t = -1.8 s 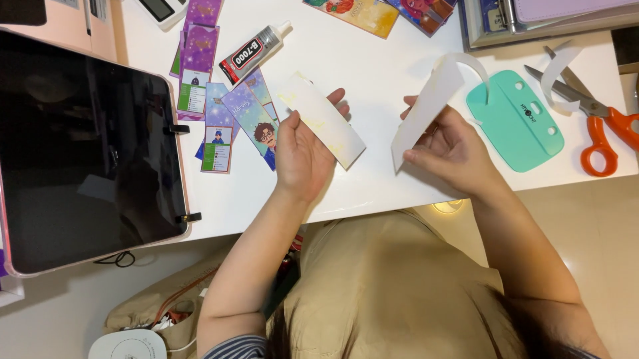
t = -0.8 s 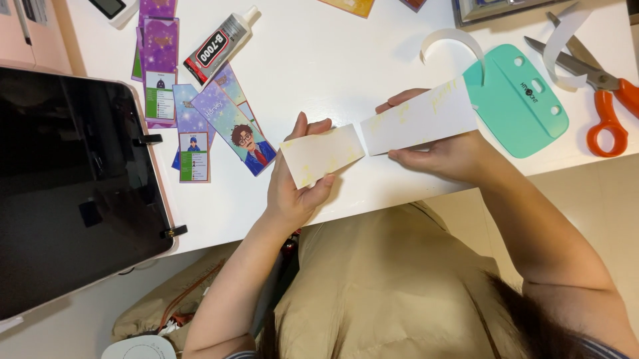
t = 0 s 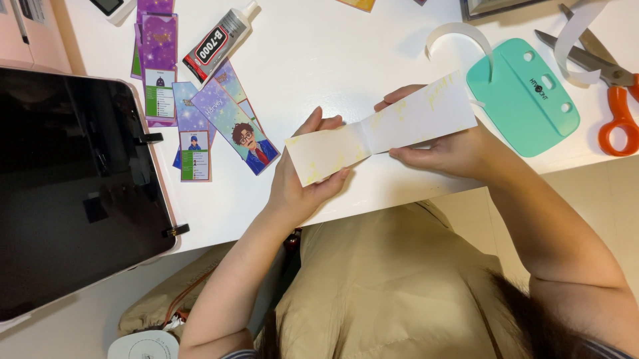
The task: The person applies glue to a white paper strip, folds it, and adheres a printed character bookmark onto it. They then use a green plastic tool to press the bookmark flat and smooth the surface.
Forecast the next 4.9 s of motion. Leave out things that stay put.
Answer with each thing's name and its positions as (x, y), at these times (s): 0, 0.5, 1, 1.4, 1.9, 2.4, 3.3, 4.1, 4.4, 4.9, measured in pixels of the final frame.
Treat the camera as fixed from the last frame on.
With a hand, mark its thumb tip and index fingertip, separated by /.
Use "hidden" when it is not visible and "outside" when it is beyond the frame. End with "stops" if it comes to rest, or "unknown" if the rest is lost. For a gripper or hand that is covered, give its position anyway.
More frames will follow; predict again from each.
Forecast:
orange and blue portrait bookmark: (326, 154) (331, 146) (330, 146) (335, 146) (341, 143) (353, 134) (346, 131) (343, 134) (342, 133) (346, 129)
bookmark strip with green info panel: (419, 115) (415, 116) (411, 116) (408, 116) (404, 117) (384, 122) (364, 126) (351, 134) (351, 133) (353, 129)
left hand: (348, 171)/(315, 111) (363, 161)/(335, 97) (373, 156)/(349, 94) (376, 155)/(352, 94) (371, 155)/(352, 95) (379, 153)/(360, 111) (385, 160)/(362, 126) (375, 171)/(361, 145) (373, 171)/(361, 148) (376, 159)/(373, 127)
right hand: (385, 158)/(382, 105) (388, 158)/(381, 105) (388, 161)/(379, 110) (383, 161)/(374, 111) (380, 161)/(371, 109) (373, 155)/(367, 117) (363, 162)/(359, 114) (350, 172)/(340, 118) (348, 169)/(338, 118) (342, 168)/(339, 114)

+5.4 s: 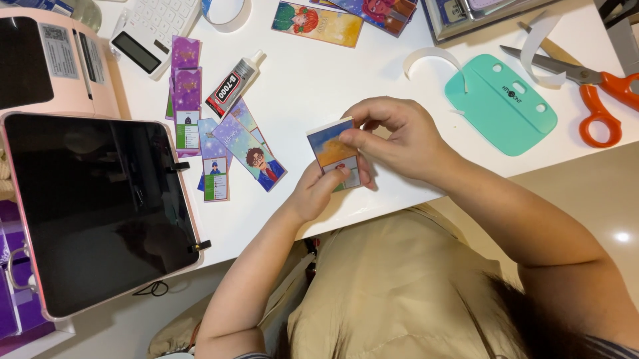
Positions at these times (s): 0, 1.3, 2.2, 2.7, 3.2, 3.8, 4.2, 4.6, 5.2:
orange and blue portrait bookmark: (334, 153) (337, 155) (335, 160) (354, 149) (354, 165) (339, 159) (344, 156) (350, 151) (352, 148)
bookmark strip with green info panel: (334, 153) (341, 156) (343, 158) (364, 146) (365, 164) hidden hidden hidden (357, 148)
left hand: (353, 170)/(371, 176) (353, 165)/(364, 175) (353, 168)/(358, 187) (320, 173)/(320, 161) (313, 196)/(317, 183) (307, 185)/(292, 168) (281, 174)/(269, 156) (316, 167)/(307, 156) (330, 163)/(327, 157)
right hand: (340, 142)/(340, 137) (337, 153)/(337, 146) (346, 145)/(345, 146) (419, 114)/(426, 103) (426, 132)/(410, 138) (414, 146)/(414, 143) (428, 162)/(409, 165) (404, 164)/(417, 101) (389, 130)/(380, 103)

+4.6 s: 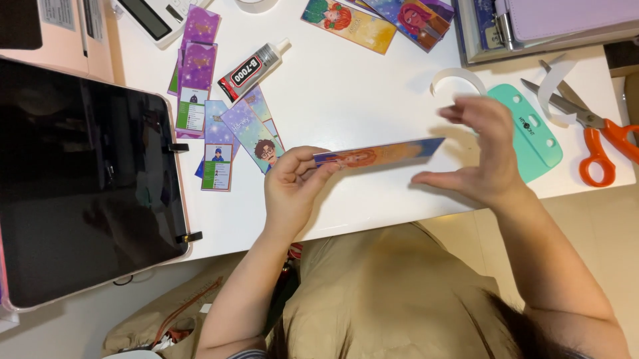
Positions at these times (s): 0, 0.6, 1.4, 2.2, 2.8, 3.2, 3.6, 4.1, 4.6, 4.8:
orange and blue portrait bookmark: (377, 156) (376, 154) (377, 153) (389, 154) (391, 165) (377, 148) (373, 140) stops
bookmark strip with green info panel: hidden (376, 154) (376, 153) (388, 154) (390, 165) hidden hidden hidden hidden hidden
mint green plastic scraper: (525, 130) (525, 130) (525, 130) (525, 130) (525, 130) (525, 130) (525, 130) (525, 130) (506, 125) (514, 135)
left hand: (334, 167)/(325, 154) (344, 164)/(343, 159) (340, 163)/(340, 159) (321, 177)/(328, 190) (320, 185)/(327, 191) (346, 170)/(338, 142) (382, 217)/(366, 155) (383, 226)/(355, 158) (352, 202)/(333, 173) (353, 203)/(333, 172)
right hand: (424, 177)/(452, 116) (411, 140)/(409, 113) (411, 140)/(408, 116) (457, 146)/(455, 159) (452, 147)/(459, 156) (416, 140)/(428, 109) (363, 193)/(360, 147) (394, 169)/(401, 124) (489, 142)/(537, 103) (500, 140)/(547, 118)

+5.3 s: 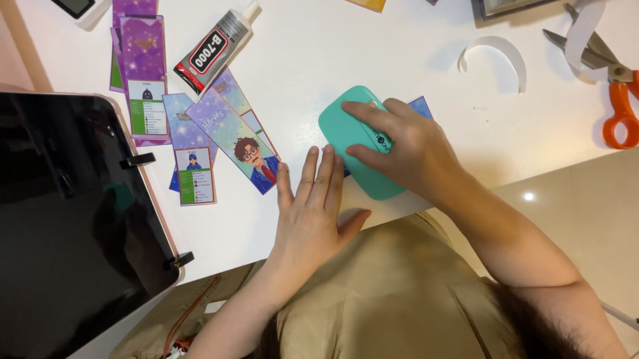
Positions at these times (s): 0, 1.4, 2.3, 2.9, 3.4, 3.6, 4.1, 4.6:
orange and blue portrait bookmark: (417, 108) (417, 108) (417, 108) (417, 108) (417, 108) (417, 108) (350, 80) (362, 61)
mint green plastic scraper: (364, 142) (354, 137) (419, 181) (529, 106) (506, 81) (515, 74) stops
yellow and green portrait bookmark: (367, 4) (367, 4) (367, 4) (367, 4) outside outside outside (320, 105)
left hand: (368, 206)/(339, 158) (365, 209)/(336, 160) (378, 199)/(362, 182) (341, 94)/(336, 85) (314, 3)/outside (314, 3)/outside outside (298, 99)/(308, 82)
right hand: (357, 148)/(350, 104) (343, 145)/(335, 99) (409, 181)/(500, 124) (516, 106)/(574, 16) (505, 90)/(533, 43) (455, 121)/(465, 89) (384, 82)/(383, 58) outside

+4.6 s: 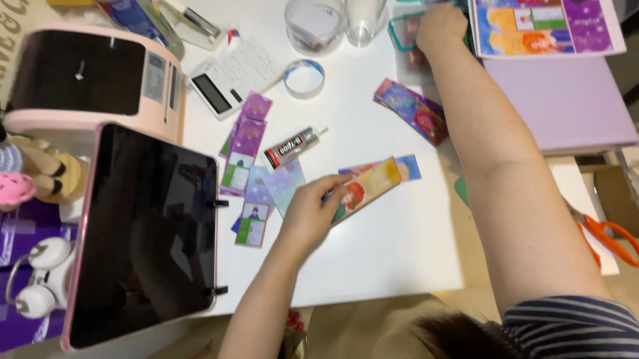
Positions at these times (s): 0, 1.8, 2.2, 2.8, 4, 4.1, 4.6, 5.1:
yellow and green portrait bookmark: (361, 189) (368, 198) (403, 235) hidden (413, 242) stops
gray squeegee with black felt edge: hidden hidden (463, 97) (418, 240) (373, 220) (374, 220) (389, 229) (476, 216)
left hand: (343, 187)/(349, 179) (346, 193)/(353, 183) (386, 233)/(379, 207) (398, 261)/(391, 226) (361, 270)/(355, 239) (362, 269)/(353, 236) (365, 267)/(361, 248) (368, 260)/(360, 244)

